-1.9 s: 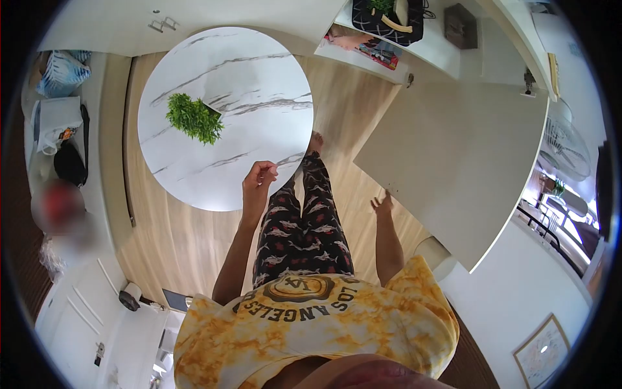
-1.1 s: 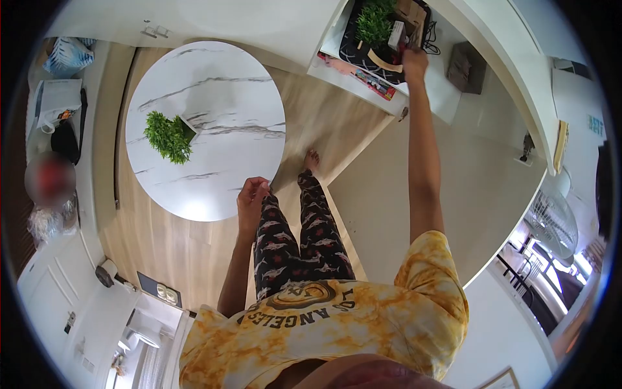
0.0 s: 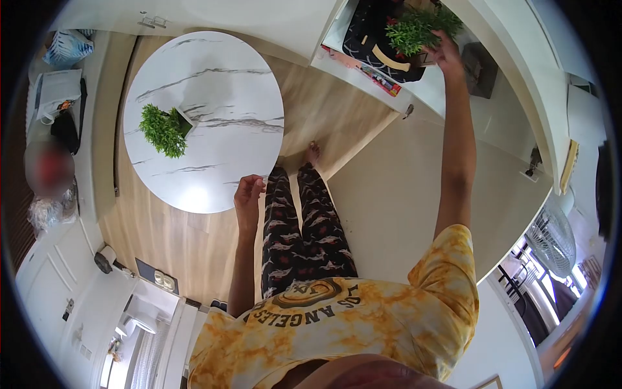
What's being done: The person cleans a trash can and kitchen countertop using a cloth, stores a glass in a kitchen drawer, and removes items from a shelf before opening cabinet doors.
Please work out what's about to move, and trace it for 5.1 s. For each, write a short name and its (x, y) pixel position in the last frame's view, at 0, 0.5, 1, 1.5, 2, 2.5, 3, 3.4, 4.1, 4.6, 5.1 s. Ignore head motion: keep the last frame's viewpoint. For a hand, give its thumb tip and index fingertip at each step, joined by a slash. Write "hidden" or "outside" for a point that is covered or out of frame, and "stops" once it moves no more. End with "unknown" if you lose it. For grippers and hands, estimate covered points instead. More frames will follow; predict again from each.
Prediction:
green artificial potted plant: (422, 31) (445, 46) (441, 55) (397, 102) (407, 102) (415, 37) (404, 44) (393, 39) (393, 39) hidden hidden
single cream cabinet door: (428, 194) (428, 194) (428, 194) (428, 194) (428, 194) (428, 194) (428, 194) (428, 194) (447, 197) (443, 187) (443, 187)
left hand: (260, 180)/(262, 180) (266, 179)/(267, 179) (299, 136)/(298, 123) (318, 114)/(319, 107) (322, 118)/(323, 111) (301, 148)/(303, 142) (293, 159)/(297, 155) (276, 181)/(281, 178) (262, 201)/(260, 195) (306, 184)/(305, 170) (309, 146)/(306, 132)
right hand: (432, 31)/(431, 28) (461, 47)/(454, 42) (462, 56)/(452, 46) (413, 99)/(409, 87) (422, 103)/(420, 95) (436, 24)/(431, 24) (406, 23)/(417, 26) (401, 67)/(410, 58) (356, 227)/(356, 212) (338, 155)/(334, 154) (365, 115)/(362, 113)

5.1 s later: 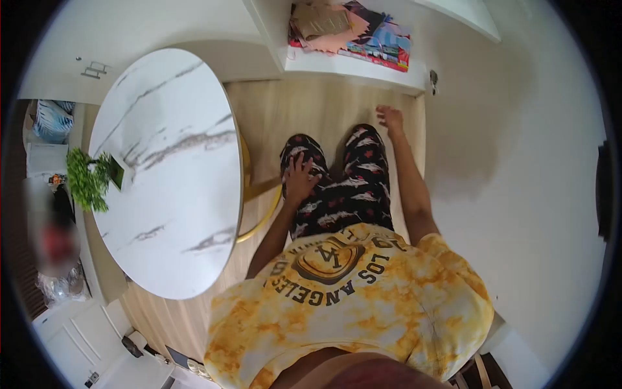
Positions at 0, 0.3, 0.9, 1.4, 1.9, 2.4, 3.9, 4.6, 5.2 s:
left hand: (319, 177)/(310, 159) (324, 173)/(315, 158) (321, 170)/(314, 157) (320, 170)/(313, 158) (287, 177)/(280, 173) (255, 189)/(251, 191) (232, 238)/(224, 238) (214, 250)/(205, 252) (172, 166)/(165, 136)
right hand: (381, 108)/(377, 107) (380, 48)/(377, 52) (381, 23)/(379, 25) (373, 48)/(368, 53) (343, 63)/(338, 62) (245, 79)/(246, 77) (226, 171)/(221, 160) (180, 9)/(164, 5) (158, 25)/(156, 22)

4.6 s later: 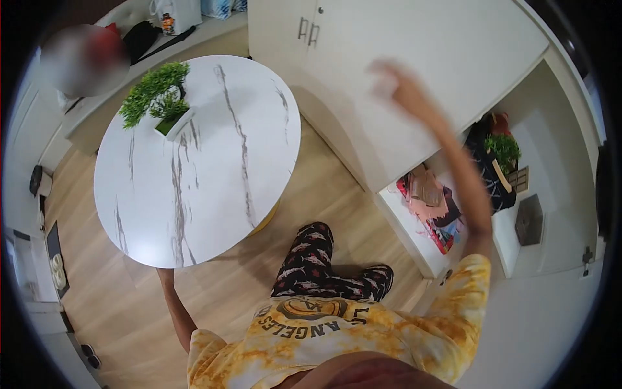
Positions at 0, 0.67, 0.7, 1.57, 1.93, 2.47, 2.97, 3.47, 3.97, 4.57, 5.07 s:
cream cabinet door with metal handle: (280, 34) (280, 34) (280, 34) (294, 18) (299, 24) (267, 21) (263, 11) (271, 15) (261, 40) (260, 51) (267, 25)
cream cabinet door with handle and lock: (408, 73) (408, 73) (408, 73) (352, 18) (358, 26) (357, 19) (363, 17) (379, 34) (402, 56) (435, 130) (475, 182)
left hand: (170, 250)/(162, 241) (242, 216)/(260, 180) (242, 216)/(260, 180) (297, 39)/(297, 35) (313, 33)/(317, 40) (259, 40)/(256, 48) (245, 36)/(245, 42) (248, 40)/(247, 43) (250, 43)/(248, 47) (251, 41)/(253, 44) (255, 41)/(256, 46)
right hand: (376, 90)/(374, 68) (336, 58)/(336, 51) (336, 58)/(336, 51) (295, 46)/(294, 53) (295, 50)/(293, 57) (297, 49)/(296, 56) (288, 48)/(285, 55) (325, 41)/(321, 49) (337, 63)/(332, 71) (314, 115)/(311, 122) (312, 146)/(312, 152)

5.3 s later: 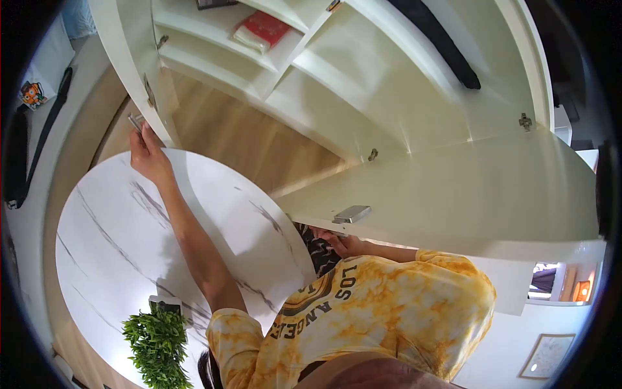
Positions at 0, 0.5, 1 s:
cream cabinet door with metal handle: (134, 63) (127, 56) (143, 34)
cream cabinet door with handle and lock: (447, 190) (454, 194) (459, 180)
left hand: (144, 124)/(148, 128) (143, 127)/(145, 126) (207, 118)/(190, 123)
right hand: (322, 233)/(321, 234) (322, 221)/(319, 220) (321, 212)/(318, 213)

